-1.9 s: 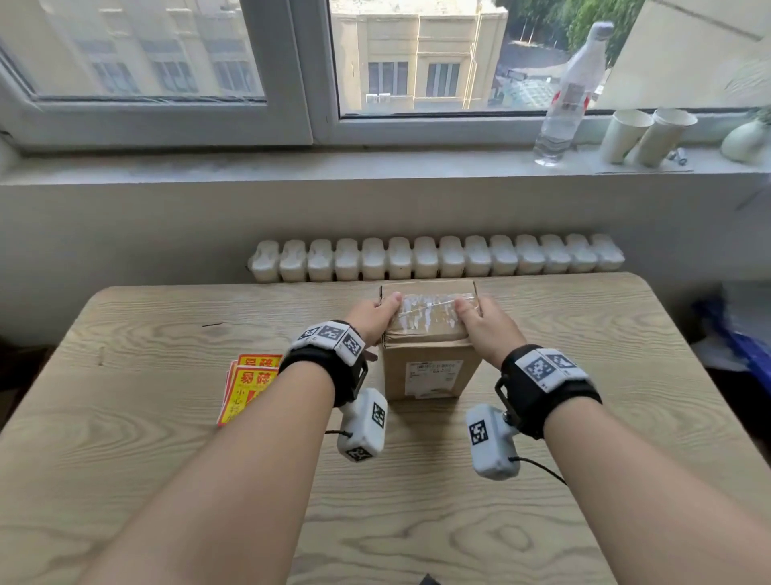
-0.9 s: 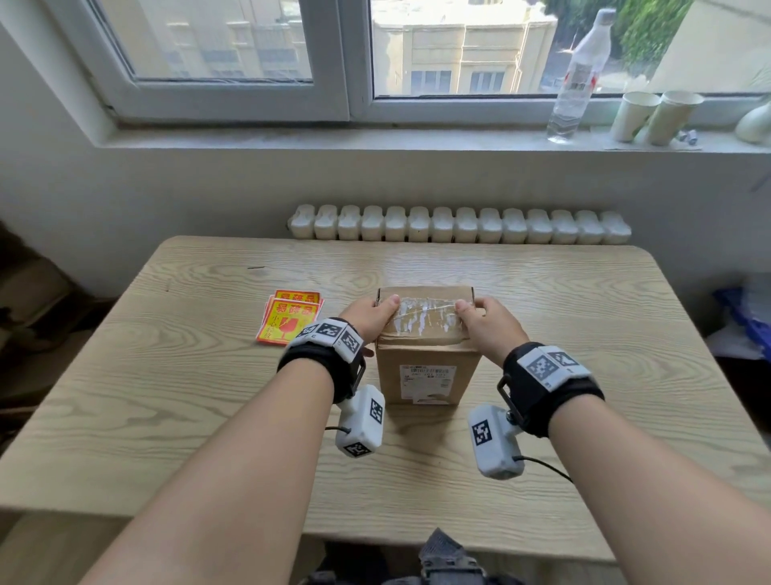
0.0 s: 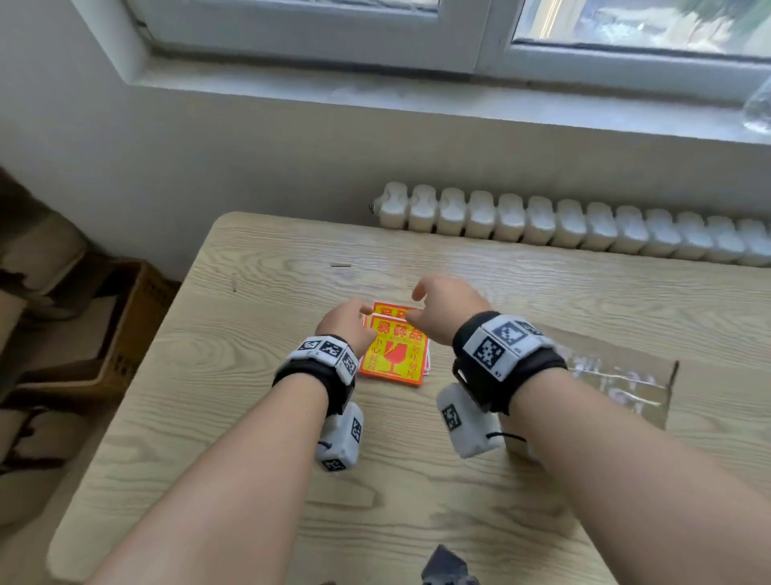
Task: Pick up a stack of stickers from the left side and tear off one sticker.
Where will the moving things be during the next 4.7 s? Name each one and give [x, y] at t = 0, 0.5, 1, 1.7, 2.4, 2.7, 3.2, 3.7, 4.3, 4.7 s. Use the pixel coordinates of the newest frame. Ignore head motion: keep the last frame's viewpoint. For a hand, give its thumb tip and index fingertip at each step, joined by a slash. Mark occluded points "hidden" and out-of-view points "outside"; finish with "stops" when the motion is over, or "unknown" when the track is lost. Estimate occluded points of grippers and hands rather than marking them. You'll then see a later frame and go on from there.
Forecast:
yellow and red fragile sticker: [394, 351] [407, 352] [400, 364] [475, 360] [569, 379] [583, 367] [563, 404] [613, 393] [586, 404] [558, 370]
white sticker backing paper: hidden hidden hidden hidden hidden hidden hidden hidden [621, 383] [492, 388]
left hand: [373, 331]/[370, 312] [392, 357]/[398, 315] [375, 330]/[381, 326] [444, 323]/[440, 318] [491, 335]/[495, 340] [504, 320]/[512, 335] [535, 328]/[540, 340] [555, 324]/[564, 330] [528, 339]/[543, 334] [444, 378]/[428, 375]
right hand: [411, 313]/[417, 305] [453, 325]/[459, 320] [473, 321]/[474, 323] [486, 325]/[485, 289] [576, 312]/[549, 312] [574, 319]/[563, 287] [548, 339]/[537, 320] [569, 339]/[554, 325] [575, 344]/[553, 340] [594, 350]/[585, 344]

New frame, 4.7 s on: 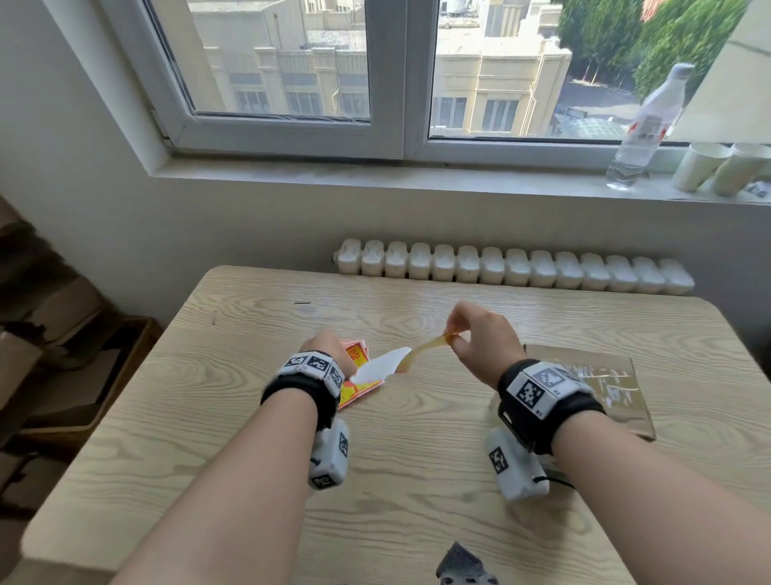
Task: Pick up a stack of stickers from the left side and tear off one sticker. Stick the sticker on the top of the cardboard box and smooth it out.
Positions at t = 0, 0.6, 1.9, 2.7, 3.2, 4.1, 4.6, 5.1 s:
cardboard box: [602, 392] [602, 392] [602, 392] [542, 410] [539, 410] [512, 375] [486, 332] [487, 330]
yellow and red fragile sticker: [424, 350] [448, 368] [588, 379] [585, 382] [573, 378] [546, 334] [507, 297] [506, 290]
white sticker backing paper: [378, 367] [378, 441] [378, 441] [378, 441] [378, 441] hidden hidden hidden
left hand: [358, 373]/[351, 374] [399, 374]/[395, 382] [555, 384]/[537, 367] [559, 387]/[525, 380] [562, 356]/[532, 361] [509, 330]/[511, 327] [474, 300]/[460, 281] [475, 293]/[460, 282]
right hand: [453, 335]/[446, 331] [464, 343]/[445, 293] [617, 392]/[634, 392] [589, 392]/[628, 389] [606, 361]/[631, 377] [578, 327]/[578, 358] [544, 301]/[548, 287] [540, 295]/[544, 289]

